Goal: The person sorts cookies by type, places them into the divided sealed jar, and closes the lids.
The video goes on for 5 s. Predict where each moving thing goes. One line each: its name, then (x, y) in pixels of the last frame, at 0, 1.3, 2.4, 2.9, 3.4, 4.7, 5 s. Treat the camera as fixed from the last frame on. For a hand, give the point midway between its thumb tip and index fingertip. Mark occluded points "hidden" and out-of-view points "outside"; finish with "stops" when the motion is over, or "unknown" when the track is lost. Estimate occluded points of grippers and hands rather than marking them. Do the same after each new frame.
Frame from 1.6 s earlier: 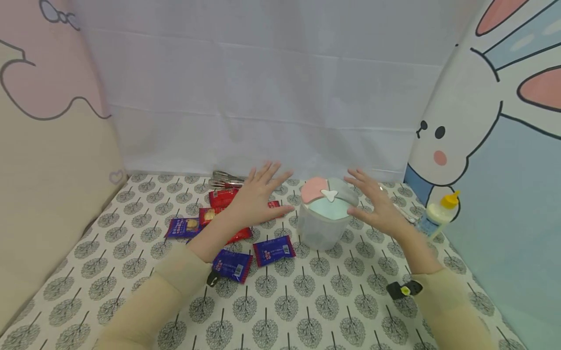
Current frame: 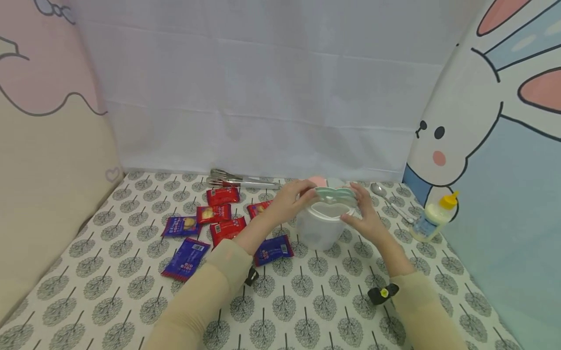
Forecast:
blue cookie packet: (273, 250) (273, 251) (280, 216) (313, 185) (336, 191) (319, 230) (319, 230)
left hand: (317, 192) (282, 243) (287, 207) (311, 176) (330, 183) (299, 217) (277, 232)

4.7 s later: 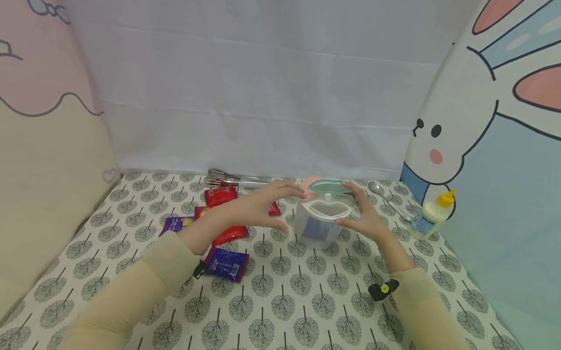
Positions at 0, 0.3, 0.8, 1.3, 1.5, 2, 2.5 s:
blue cookie packet: (226, 263) (226, 263) (226, 263) (224, 261) (229, 259) (250, 237) (280, 204)
left hand: (297, 215) (276, 231) (243, 257) (238, 256) (241, 252) (254, 231) (279, 196)

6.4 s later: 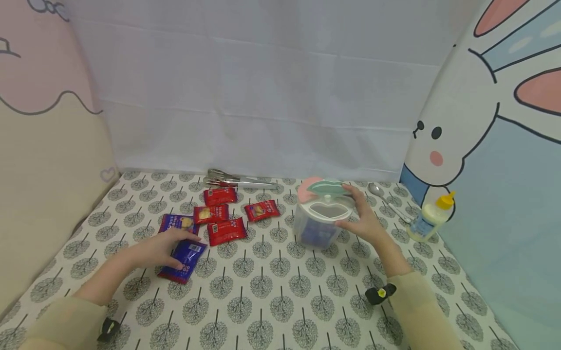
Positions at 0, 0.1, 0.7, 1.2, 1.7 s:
blue cookie packet: (183, 261) (183, 261) (190, 248) (207, 225) (246, 194)
left hand: (190, 254) (191, 254) (198, 239) (215, 221) (247, 188)

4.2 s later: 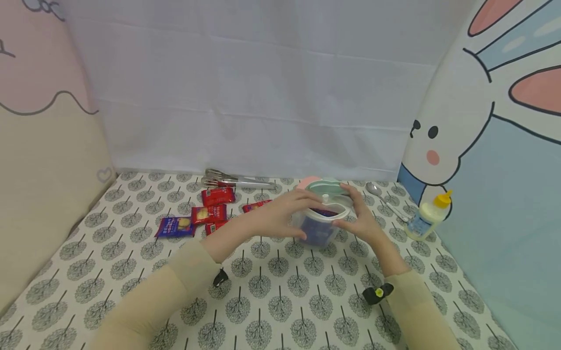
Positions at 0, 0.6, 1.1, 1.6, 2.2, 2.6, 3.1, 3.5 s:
blue cookie packet with cookie picture: (176, 227) (176, 227) (176, 227) (177, 226) (172, 236) (175, 231) (191, 214) (217, 190)
left hand: (314, 223) (245, 203) (195, 207) (188, 216) (184, 227) (186, 225) (200, 206) (218, 187)

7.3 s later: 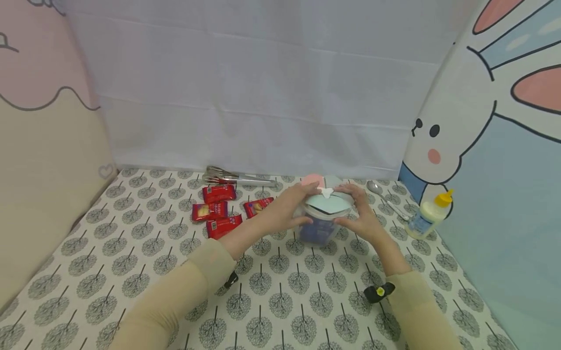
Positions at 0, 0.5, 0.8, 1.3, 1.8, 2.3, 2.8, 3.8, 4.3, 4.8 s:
left hand: (316, 204) (318, 210) (317, 210) (311, 198) (311, 202) (307, 206) (299, 204) (307, 200) (302, 206) (300, 210)

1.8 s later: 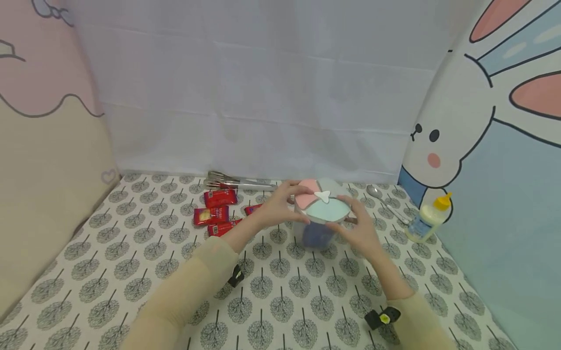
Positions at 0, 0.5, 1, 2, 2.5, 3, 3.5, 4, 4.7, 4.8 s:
left hand: (311, 207) (307, 211) (299, 209) (307, 204) (302, 211) (300, 214) (308, 209) (308, 208) (306, 192) (305, 192)
right hand: (332, 209) (340, 202) (344, 201) (331, 208) (334, 205) (336, 203) (327, 213) (326, 211) (332, 204) (332, 205)

